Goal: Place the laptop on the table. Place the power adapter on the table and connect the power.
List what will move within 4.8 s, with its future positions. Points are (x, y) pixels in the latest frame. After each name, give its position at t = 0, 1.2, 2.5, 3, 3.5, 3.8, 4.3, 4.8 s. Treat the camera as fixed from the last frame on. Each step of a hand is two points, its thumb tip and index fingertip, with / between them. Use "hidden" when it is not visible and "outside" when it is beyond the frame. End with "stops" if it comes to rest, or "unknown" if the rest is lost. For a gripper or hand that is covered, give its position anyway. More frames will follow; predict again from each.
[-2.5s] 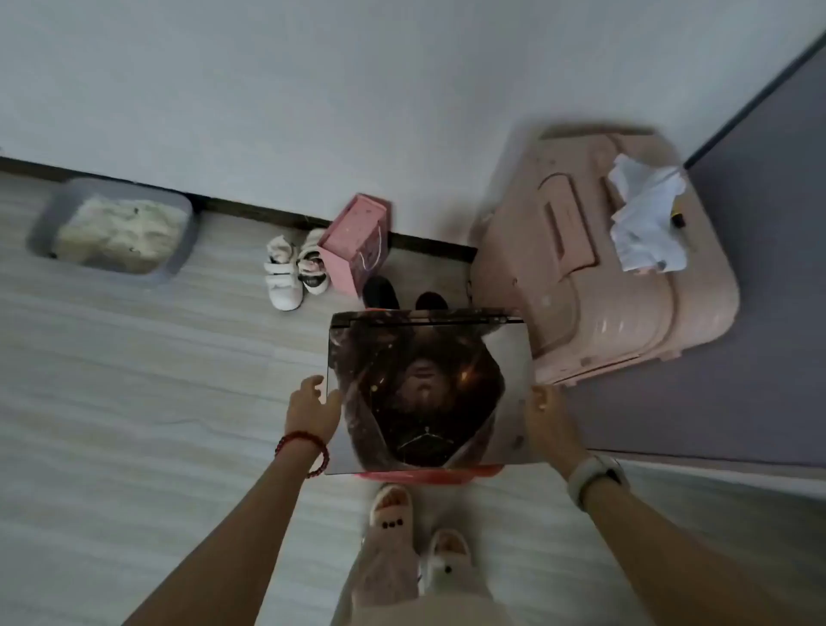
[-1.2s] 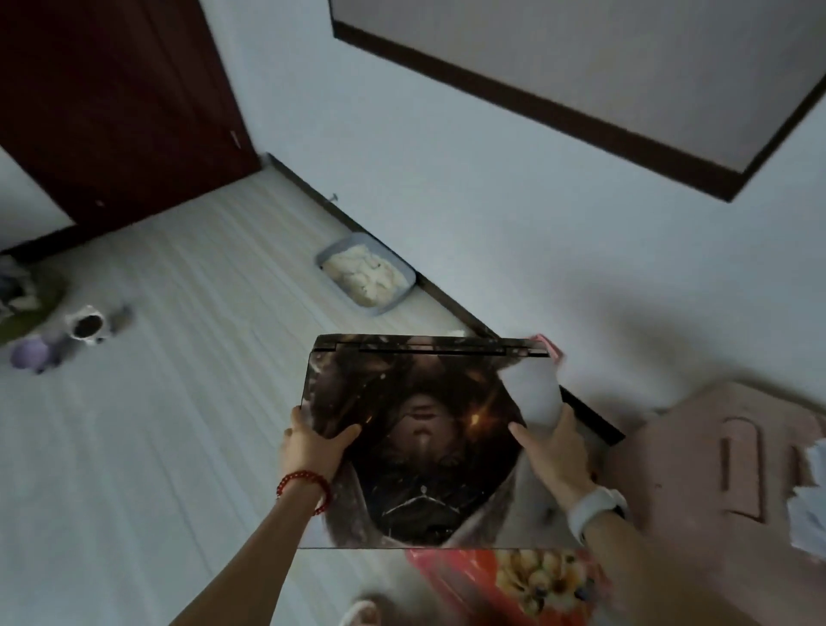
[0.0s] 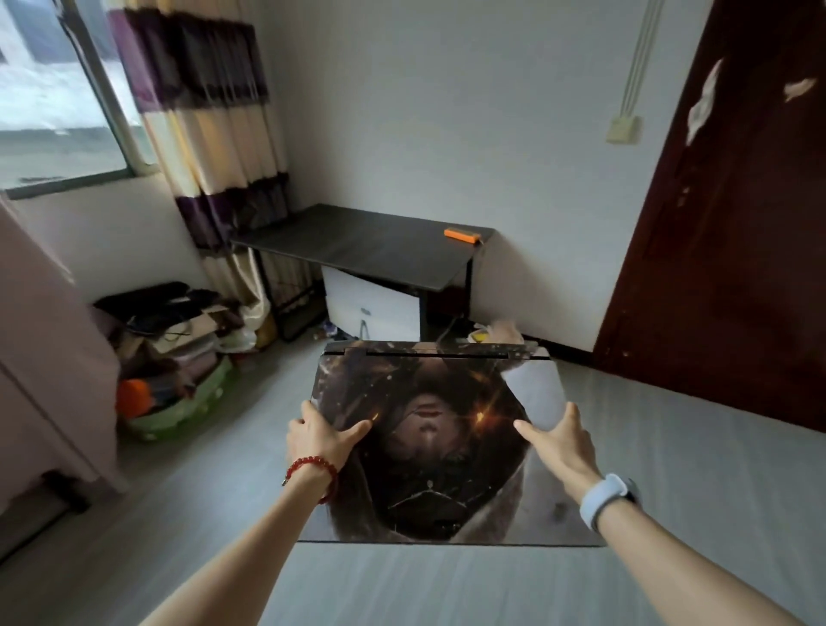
laptop with printed portrait lid: (439, 443) (318, 234) (349, 223) (357, 224) (359, 225) (359, 223) stops
left hand: (369, 418)/(322, 411) (293, 237)/(268, 239) (339, 224)/(331, 227) (346, 226)/(337, 228) (347, 226)/(339, 226) (349, 227)/(339, 221) (343, 223)/(341, 217) (272, 212)/(268, 212)
right hand: (514, 419)/(564, 404) (354, 234)/(376, 233) (376, 228)/(389, 231) (385, 227)/(397, 231) (387, 232)/(398, 234) (381, 232)/(398, 232) (373, 227)/(384, 225) (302, 211)/(303, 211)

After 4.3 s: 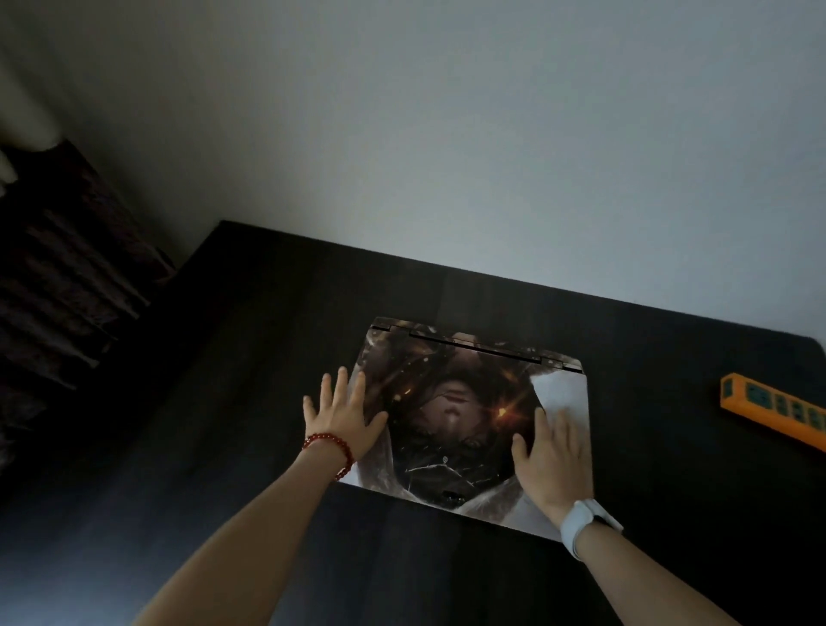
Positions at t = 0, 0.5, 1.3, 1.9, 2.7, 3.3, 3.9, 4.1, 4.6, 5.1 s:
left hand: (386, 408)/(360, 365) outside/(8, 600) outside outside outside unknown
right hand: (516, 431)/(541, 402) (227, 528)/(227, 493) outside outside outside unknown

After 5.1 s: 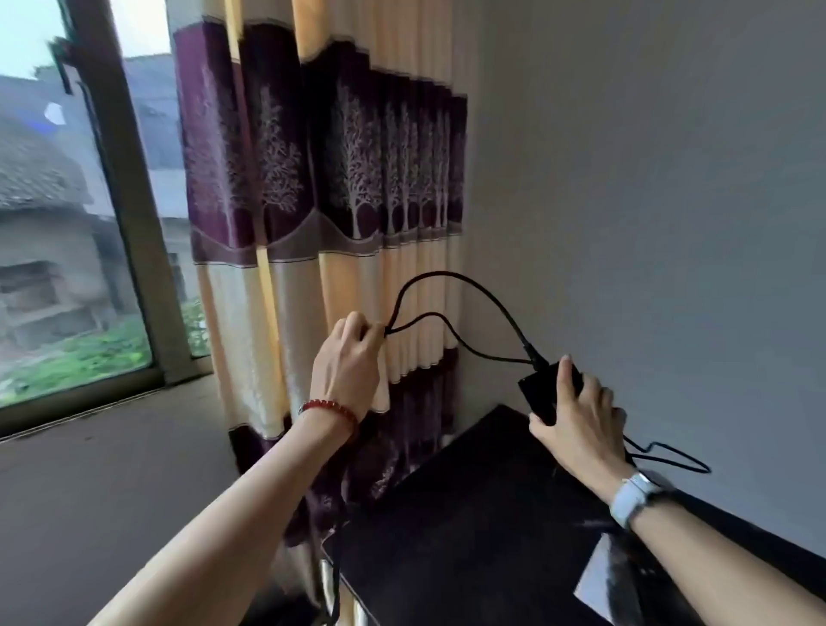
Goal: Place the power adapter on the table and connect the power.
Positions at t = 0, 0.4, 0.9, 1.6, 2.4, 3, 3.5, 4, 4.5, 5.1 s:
black power adapter with cables: (558, 398) (803, 456) outside outside outside outside outside outside (574, 619) outside
left hand: (357, 354)/(370, 343) (536, 324)/(548, 329) (639, 410)/(657, 411) outside outside outside outside/(543, 625) outside (545, 556)/(546, 551) (734, 560)/(739, 563)
right hand: (528, 414)/(569, 357) (752, 473)/outside outside outside outside outside outside outside (591, 575)/(586, 559) outside

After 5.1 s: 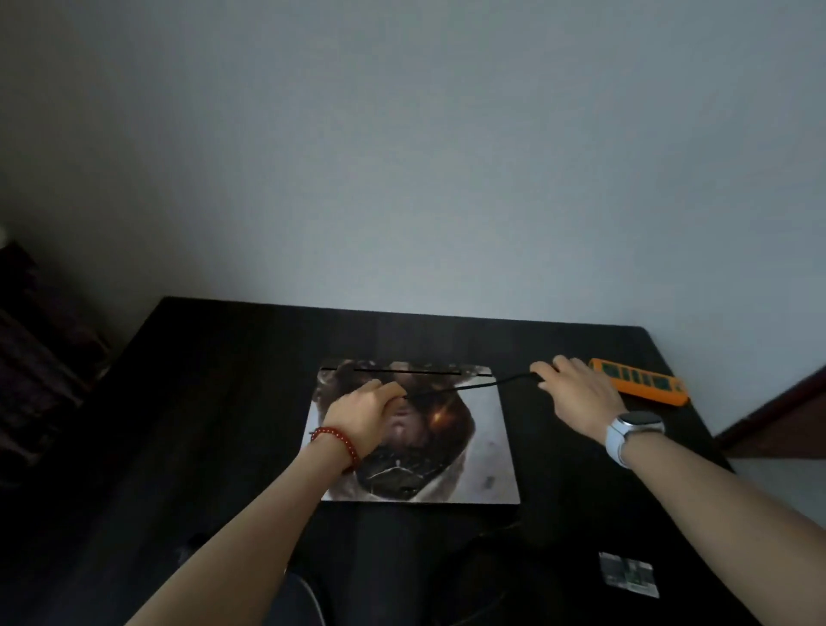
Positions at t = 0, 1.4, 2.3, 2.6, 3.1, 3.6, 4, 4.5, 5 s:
black power adapter with cables: (497, 426) (482, 365) (481, 367) (479, 365) (480, 364) (478, 362) (484, 363) (520, 361) (520, 361)
left hand: (400, 396)/(406, 391) (431, 366)/(426, 367) (435, 362)/(429, 369) (435, 361)/(429, 369) (435, 362)/(428, 369) (432, 362)/(426, 359) (433, 362)/(429, 364) (405, 382)/(390, 368) (346, 467)/(324, 443)
right hand: (546, 386)/(531, 359) (452, 347)/(448, 340) (451, 353)/(442, 349) (449, 353)/(438, 347) (449, 354)/(436, 353) (448, 356)/(433, 354) (450, 361)/(436, 356) (455, 404)/(460, 381) (448, 508)/(429, 447)

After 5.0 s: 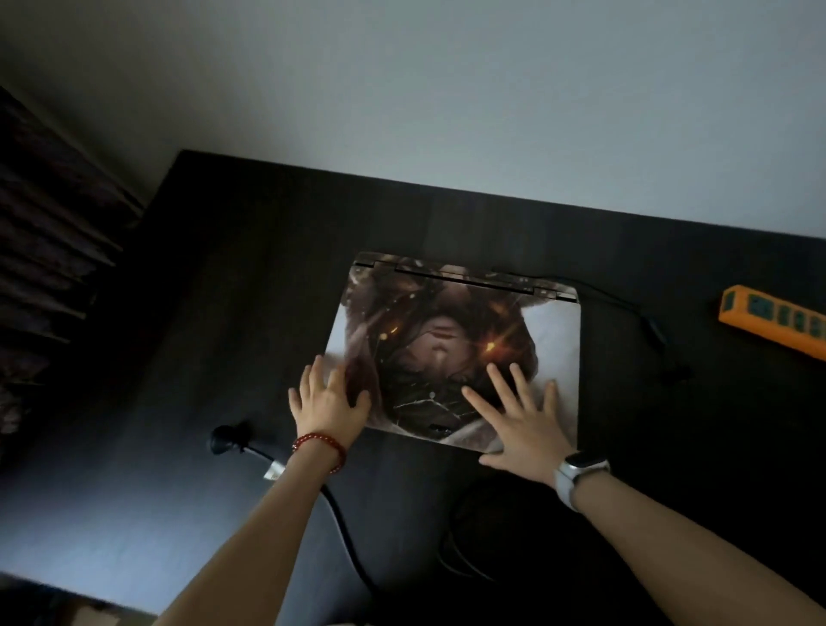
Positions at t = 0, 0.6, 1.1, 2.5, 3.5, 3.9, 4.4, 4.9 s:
black power adapter with cables: (497, 523) (319, 534) (470, 295) (768, 324) (750, 320) (749, 318) (737, 328) (723, 315)
orange power strip: (776, 321) (776, 321) (776, 321) (792, 325) (787, 312) stops
left hand: (364, 391)/(341, 359) (275, 453)/(253, 440) (453, 364)/(447, 338) (746, 320)/(747, 275) (741, 329)/(724, 285) (737, 331)/(722, 285) (727, 331)/(719, 290) (724, 327)/(720, 290)
right hand: (477, 454)/(465, 383) (427, 415)/(426, 391) (469, 279)/(457, 268) (809, 315)/(793, 303) (794, 308)/(785, 317) (786, 303)/(809, 310) (765, 288)/(754, 298) (759, 314)/(747, 295)

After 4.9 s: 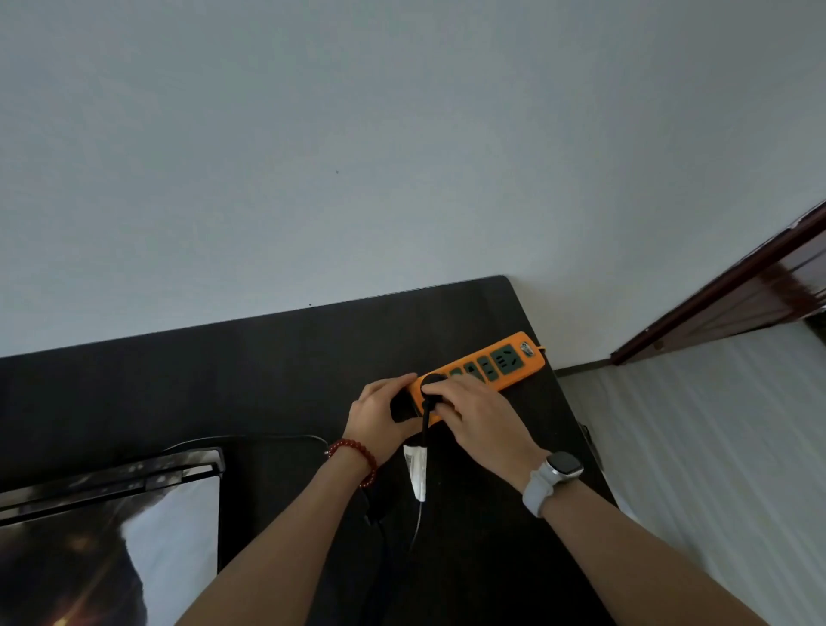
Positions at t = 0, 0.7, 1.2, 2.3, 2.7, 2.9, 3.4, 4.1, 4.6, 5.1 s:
black power adapter with cables: (431, 394) (433, 366) (432, 375) (430, 376) (439, 361) (441, 360) (435, 364) (430, 380) (433, 378) outside
left hand: (425, 417)/(414, 371) (393, 381)/(394, 385) (358, 396)/(359, 389) (356, 408)/(359, 396) (374, 374)/(378, 368) (380, 368)/(383, 362) (369, 374)/(374, 366) (352, 398)/(357, 392) (342, 420)/(334, 372) outside/(185, 573)
right hand: (436, 401)/(421, 380) (441, 366)/(444, 365) (441, 377)/(442, 370) (441, 377)/(440, 366) (446, 356)/(446, 350) (450, 353)/(448, 345) (443, 361)/(441, 352) (437, 379)/(437, 372) (434, 376)/(435, 367) outside

